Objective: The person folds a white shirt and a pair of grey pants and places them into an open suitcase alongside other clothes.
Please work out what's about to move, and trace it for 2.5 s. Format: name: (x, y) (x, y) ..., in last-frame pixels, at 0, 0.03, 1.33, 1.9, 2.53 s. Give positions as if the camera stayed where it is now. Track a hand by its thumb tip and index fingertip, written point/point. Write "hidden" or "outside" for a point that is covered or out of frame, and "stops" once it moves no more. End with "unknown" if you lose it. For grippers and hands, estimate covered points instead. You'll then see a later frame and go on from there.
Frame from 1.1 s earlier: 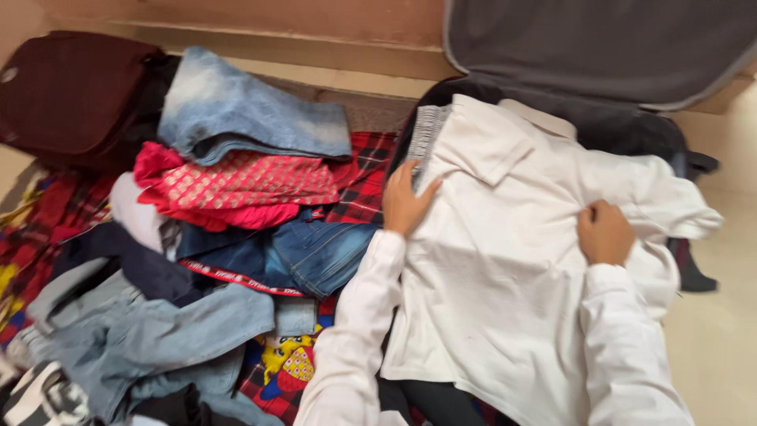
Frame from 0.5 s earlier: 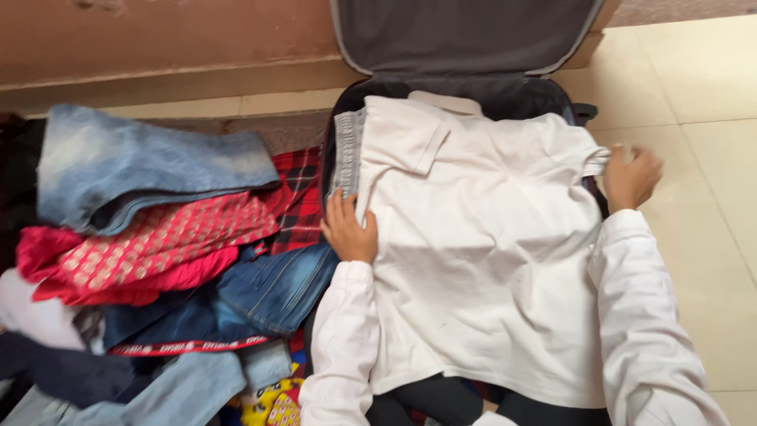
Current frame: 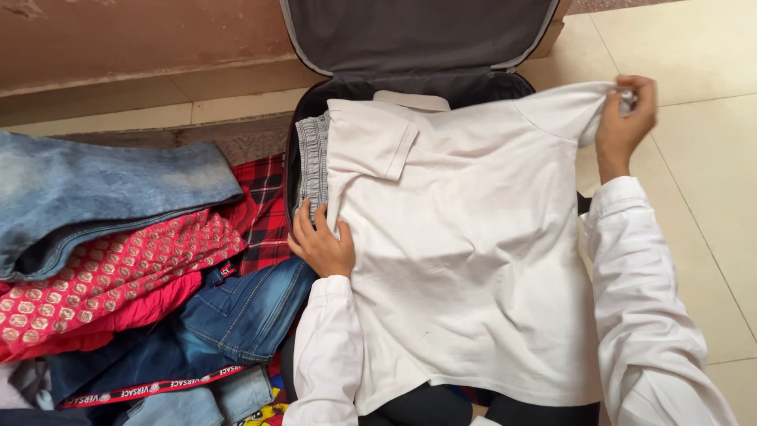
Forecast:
white polo shirt: (461, 243) (461, 243) (447, 235) (441, 234) (440, 244)
right hand: (613, 100)/(615, 97) (616, 106)/(619, 96) (569, 114)/(571, 113) (516, 158)/(506, 143) (499, 164)/(506, 152)

